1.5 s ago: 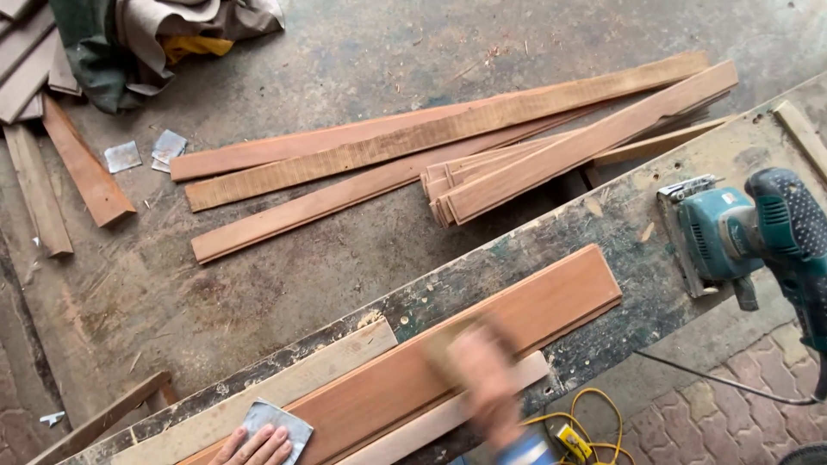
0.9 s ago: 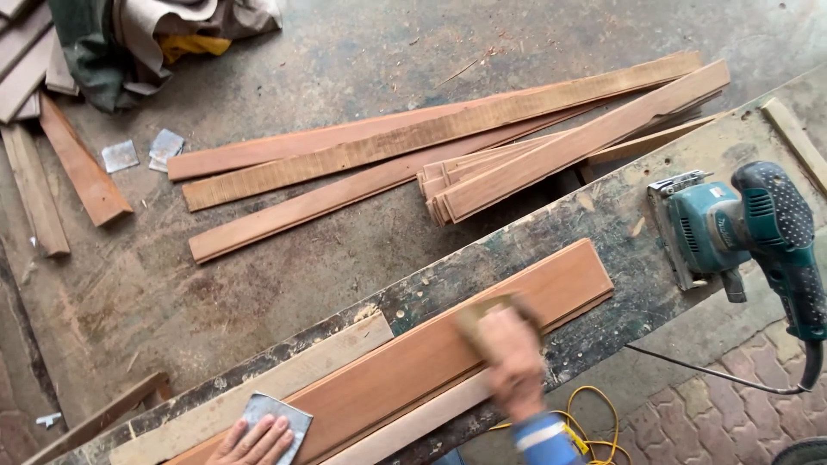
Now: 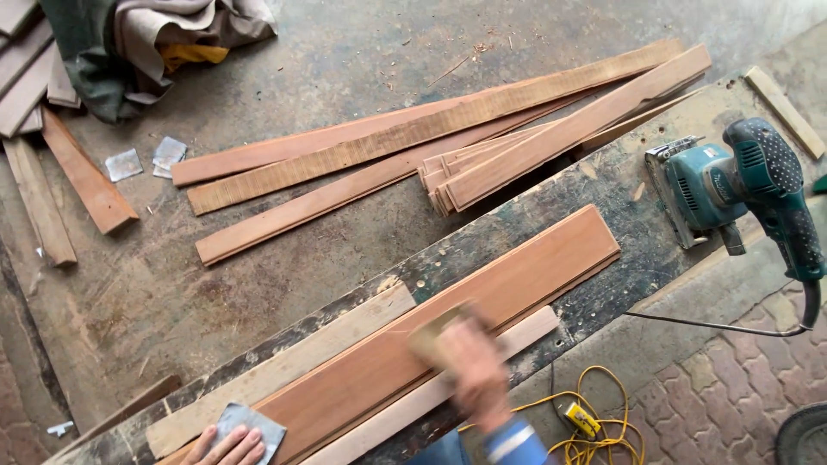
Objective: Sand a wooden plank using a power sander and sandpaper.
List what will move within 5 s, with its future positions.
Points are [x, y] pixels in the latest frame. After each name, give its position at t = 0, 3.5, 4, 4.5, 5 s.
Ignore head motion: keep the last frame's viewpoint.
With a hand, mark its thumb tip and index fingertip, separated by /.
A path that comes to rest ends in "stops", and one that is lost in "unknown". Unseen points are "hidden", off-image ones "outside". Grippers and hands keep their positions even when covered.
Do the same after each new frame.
brown folded sandpaper: [448, 336] [595, 255] [607, 239] [477, 318] [325, 459]
light gray sandpaper sheet: [248, 435] hidden hidden hidden outside
right hand: [464, 350]/[450, 328] [576, 253]/[582, 240] [581, 233]/[589, 213] [483, 338]/[465, 314] outside/[306, 458]

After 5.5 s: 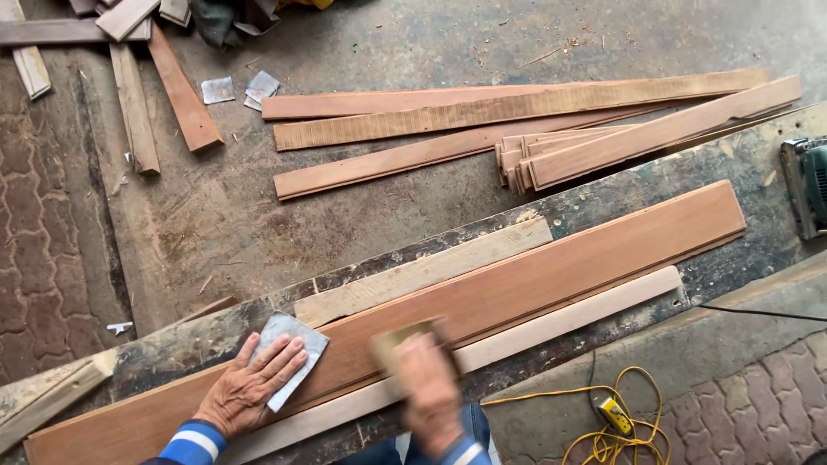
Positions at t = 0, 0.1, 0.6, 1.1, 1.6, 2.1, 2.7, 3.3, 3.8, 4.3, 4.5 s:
brown folded sandpaper: [411, 353] [385, 371] [387, 371] [394, 373] [384, 363] [359, 345] [384, 336] [495, 310] [521, 287] [749, 199] [641, 224]
light gray sandpaper sheet: [288, 358] [284, 360] [286, 360] [284, 362] [284, 366] [282, 363] [285, 361] [287, 354] [345, 339] [680, 216] [520, 272]
left hand: [278, 382]/[304, 352] [286, 389]/[301, 353] [282, 388]/[302, 353] [281, 391]/[299, 355] [283, 393]/[298, 360] [283, 391]/[299, 359] [285, 388]/[300, 355] [284, 381]/[303, 348] [339, 374]/[362, 336] [673, 248]/[695, 215] [499, 290]/[533, 264]
right hand: [418, 371]/[403, 343] [404, 388]/[375, 368] [407, 384]/[380, 360] [407, 389]/[385, 364] [397, 384]/[376, 356] [366, 372]/[346, 344] [401, 350]/[377, 327] [485, 325]/[486, 302] [524, 311]/[508, 282] [725, 201]/[729, 189] [628, 230]/[623, 224]

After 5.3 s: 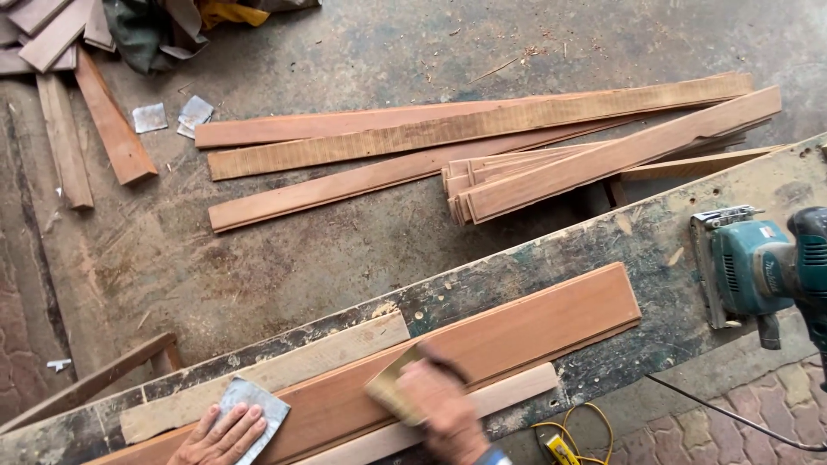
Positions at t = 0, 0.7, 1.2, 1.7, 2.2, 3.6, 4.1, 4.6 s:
brown folded sandpaper: [413, 381] [545, 347] [348, 413] [468, 393] [506, 392] [403, 405] [485, 373] [578, 332]
light gray sandpaper sheet: [251, 417] [243, 432] [213, 442] outside outside outside stops
left hand: [242, 445]/[259, 417] outside/[254, 430] outside/[219, 423] [225, 464]/[179, 457] outside/[186, 464] outside/[180, 463] stops
right hand: [422, 400]/[404, 373] [541, 362]/[530, 340] [373, 422]/[334, 412] [496, 396]/[449, 394] [529, 414]/[487, 399] [434, 396]/[384, 408] [492, 384]/[466, 374] [558, 345]/[546, 329]

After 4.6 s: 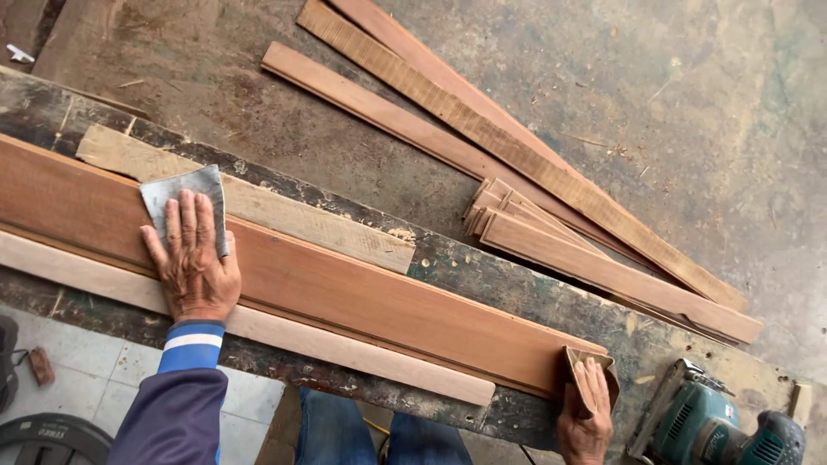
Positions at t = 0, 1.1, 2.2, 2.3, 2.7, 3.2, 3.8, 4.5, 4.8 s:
brown folded sandpaper: [591, 378] [581, 366] [595, 374] [591, 369] [359, 309] [156, 236] [124, 225] [105, 228] [180, 248]
light gray sandpaper sheet: [186, 209] [184, 206] [180, 201] [184, 205] [155, 194] [4, 166] outside stops
left hand: [230, 235]/[201, 195] [229, 232]/[199, 193] [225, 227]/[196, 187] [230, 227]/[203, 189] [196, 225]/[171, 176] [60, 187]/[16, 146] [44, 182]/[8, 139] [37, 179]/outside [39, 178]/[1, 139]
right hand: [561, 375]/[564, 356] [551, 374]/[549, 347] [571, 380]/[577, 361] [560, 374]/[570, 354] [367, 338]/[343, 304] [176, 271]/[139, 232] [150, 246]/[105, 221] [114, 283]/[103, 213] [196, 269]/[150, 229]

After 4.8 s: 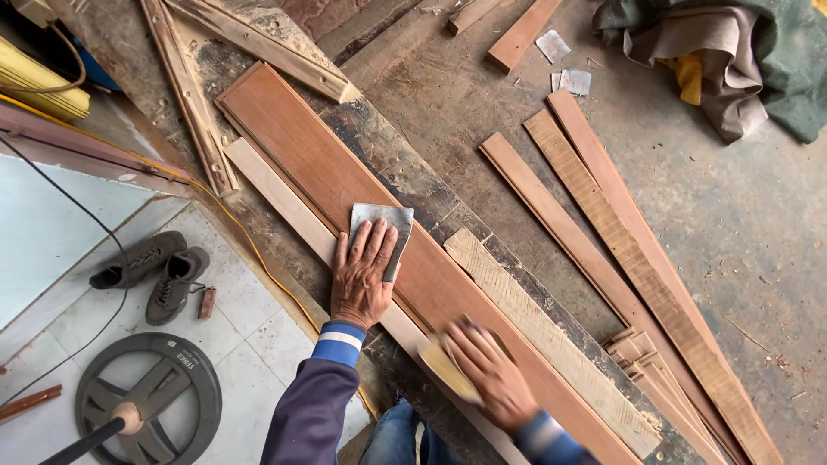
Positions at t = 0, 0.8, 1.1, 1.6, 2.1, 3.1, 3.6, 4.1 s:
brown folded sandpaper: [463, 360] [478, 396] [476, 391] [454, 342] [519, 386] outside outside outside
light gray sandpaper sheet: [381, 238] [378, 240] [376, 239] [371, 242] [366, 246] [481, 388] [479, 390] [486, 391]
left hand: [397, 264]/[393, 228] [393, 264]/[390, 228] [394, 265]/[390, 228] [394, 267]/[391, 229] [399, 273]/[396, 236] [509, 403]/[503, 370] [508, 405]/[502, 372] [514, 407]/[506, 373]
right hand: [464, 382]/[448, 335] [475, 412]/[459, 369] [484, 400]/[457, 364] [470, 371]/[447, 326] [508, 409]/[508, 367] outside outside outside

